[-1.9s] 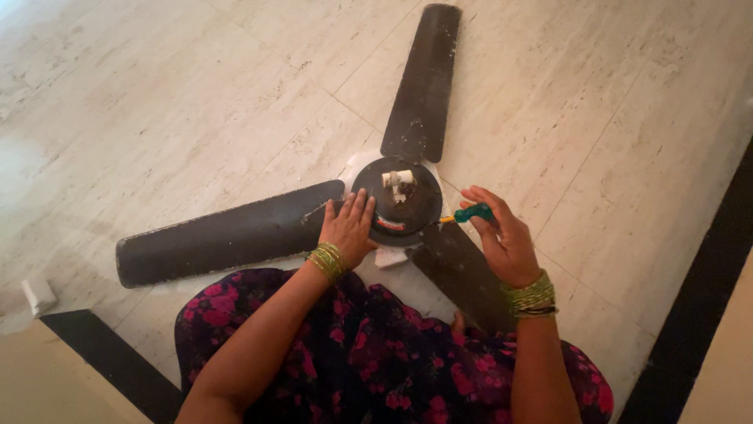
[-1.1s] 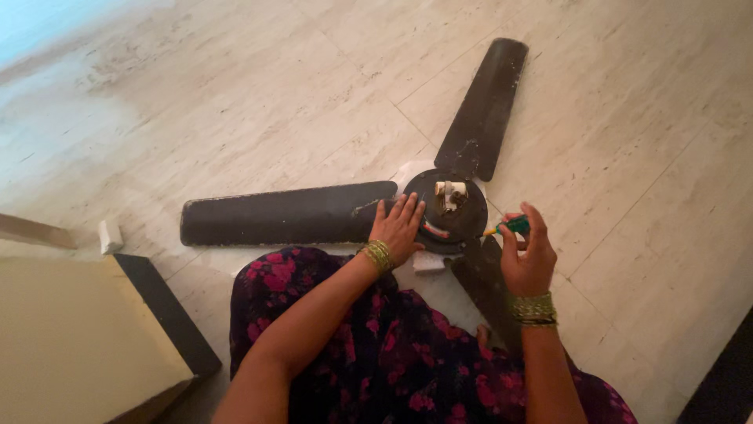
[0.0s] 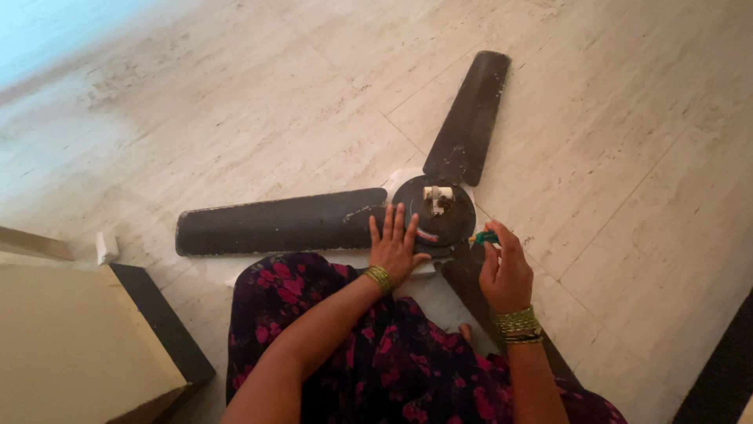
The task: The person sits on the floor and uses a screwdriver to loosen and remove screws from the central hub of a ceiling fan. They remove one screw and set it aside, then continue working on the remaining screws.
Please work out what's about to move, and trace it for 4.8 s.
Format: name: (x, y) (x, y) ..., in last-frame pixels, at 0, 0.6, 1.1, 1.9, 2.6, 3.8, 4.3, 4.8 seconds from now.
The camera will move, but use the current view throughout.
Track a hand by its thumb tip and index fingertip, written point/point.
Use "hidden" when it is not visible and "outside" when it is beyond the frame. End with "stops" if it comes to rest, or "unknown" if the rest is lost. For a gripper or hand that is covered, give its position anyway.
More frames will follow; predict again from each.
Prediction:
green-handled screwdriver: (482, 238) (486, 241) (496, 242) (426, 267) hidden (415, 236) (414, 216) (446, 253)
left hand: (429, 256)/(414, 213) (432, 257)/(416, 215) (403, 253)/(399, 204) (412, 278)/(415, 262) (388, 306)/(389, 303) (405, 249)/(401, 239) (406, 231)/(404, 222) (430, 260)/(434, 245)
right hand: (488, 244)/(496, 221) (488, 245)/(497, 225) (498, 242)/(509, 228) (426, 276)/(459, 236) (448, 298)/(472, 248) (432, 290)/(432, 267) (370, 331)/(363, 307) (441, 257)/(444, 241)

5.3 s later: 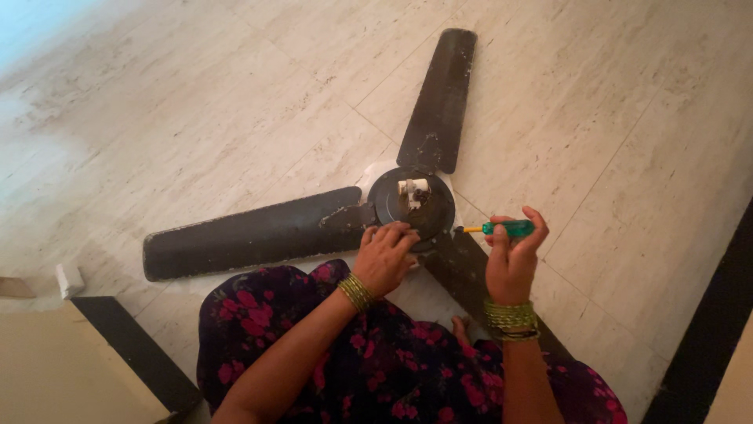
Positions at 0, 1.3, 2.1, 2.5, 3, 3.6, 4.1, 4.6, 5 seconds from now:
green-handled screwdriver: (497, 228) (490, 224) (479, 221) (480, 223) (473, 219) (473, 223) stops
left hand: (412, 260)/(416, 236) (408, 266)/(416, 241) (407, 266)/(415, 242) (408, 267)/(416, 243) (408, 266)/(416, 242) (418, 250)/(408, 222) (372, 241)/(370, 247) (397, 253)/(392, 236) (414, 258)/(405, 227)
right hand: (501, 225)/(522, 206) (486, 223)/(527, 197) (484, 219)/(494, 195) (496, 220)/(503, 192) (481, 221)/(489, 199) (486, 217)/(488, 205) (488, 219)/(488, 205) (484, 221)/(485, 207) (482, 222)/(485, 208)

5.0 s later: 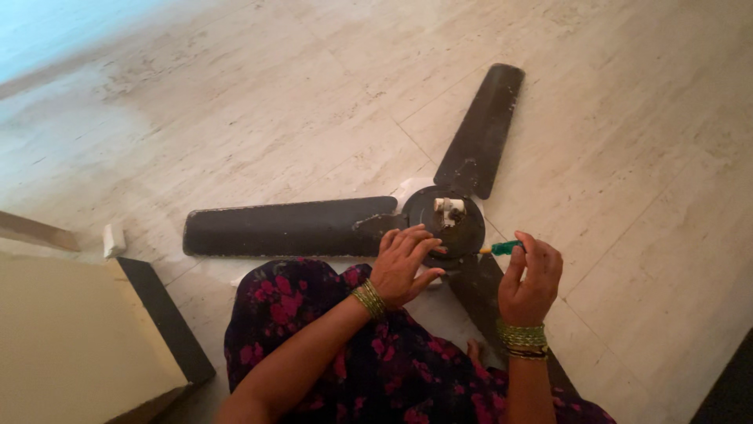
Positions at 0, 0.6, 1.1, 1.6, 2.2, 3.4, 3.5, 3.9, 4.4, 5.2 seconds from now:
left hand: (441, 271)/(436, 240) (430, 254)/(408, 211) (428, 256)/(405, 215) (433, 262)/(407, 216) (410, 235)/(373, 199) (419, 241)/(390, 202) (419, 241)/(391, 202) (419, 241)/(392, 202) (420, 241)/(395, 203) (424, 243)/(399, 205)

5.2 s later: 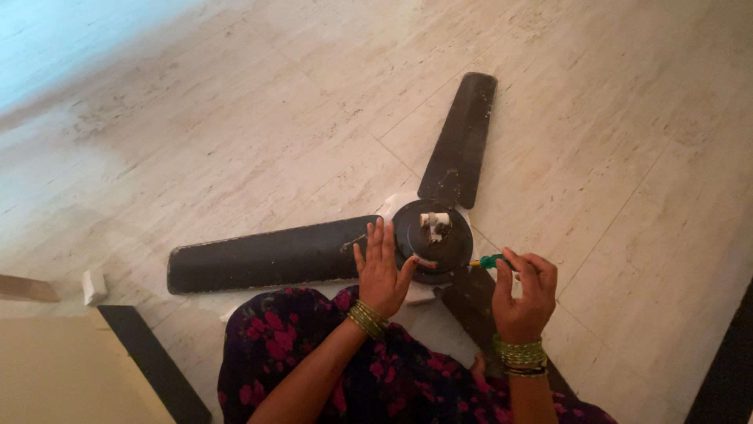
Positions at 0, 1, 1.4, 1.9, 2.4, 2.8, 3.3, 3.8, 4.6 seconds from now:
left hand: (415, 258)/(388, 222) (417, 263)/(393, 227) (414, 262)/(389, 227) (409, 254)/(380, 220) (372, 230)/(349, 211) (374, 230)/(352, 210) (373, 232)/(355, 209) (374, 232)/(360, 210) (388, 241)/(391, 229)

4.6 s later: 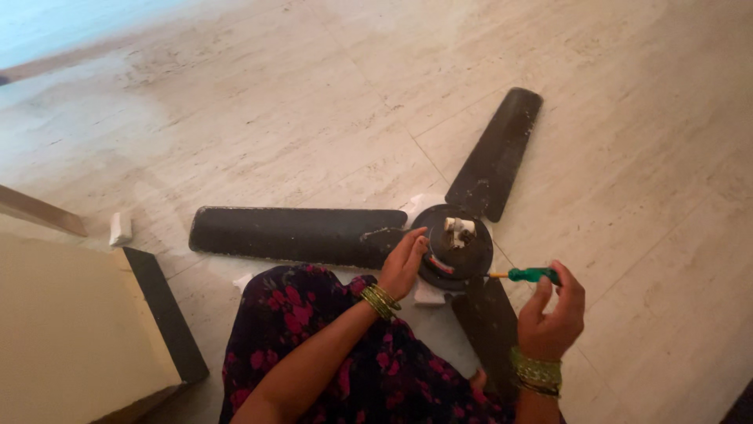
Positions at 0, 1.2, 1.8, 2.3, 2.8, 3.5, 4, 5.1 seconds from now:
small metal screw: hidden (483, 277) (485, 279) (483, 276) (487, 273) (489, 273) (496, 273) (500, 271)
left hand: (420, 240)/(423, 230) (419, 240)/(422, 228) (412, 233)/(396, 211) (451, 283)/(454, 271) (448, 270)/(435, 227) (447, 255)/(446, 240) (443, 282)/(447, 273) (429, 293)/(441, 250)

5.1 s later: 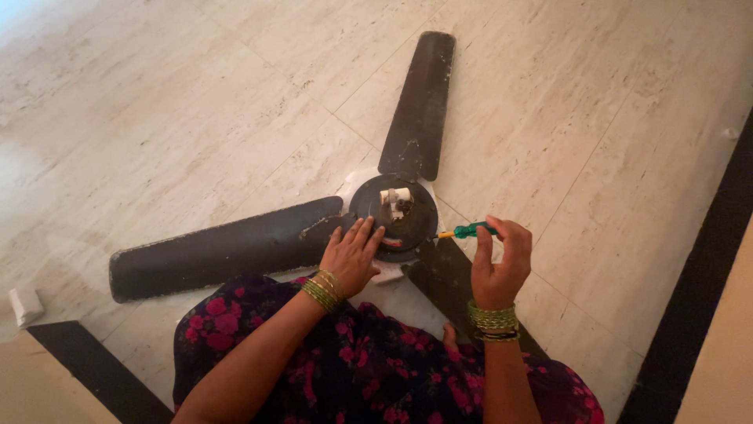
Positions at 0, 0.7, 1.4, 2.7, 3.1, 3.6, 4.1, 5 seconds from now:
green-handled screwdriver: (466, 231) (466, 229) (466, 229) (507, 236) (491, 237) (459, 234) stops
left hand: (379, 273)/(381, 226) (378, 272)/(382, 227) (392, 256)/(398, 236) (432, 253)/(434, 227) (412, 270)/(413, 268) (391, 325)/(390, 324) (388, 297)/(391, 294) (390, 299)/(396, 288)
right hand: (483, 226)/(490, 216) (480, 229)/(489, 213) (480, 227)/(490, 214) (536, 237)/(549, 221) (517, 232)/(529, 215) (464, 227)/(478, 214) (458, 226)/(479, 218) (460, 224)/(483, 219)

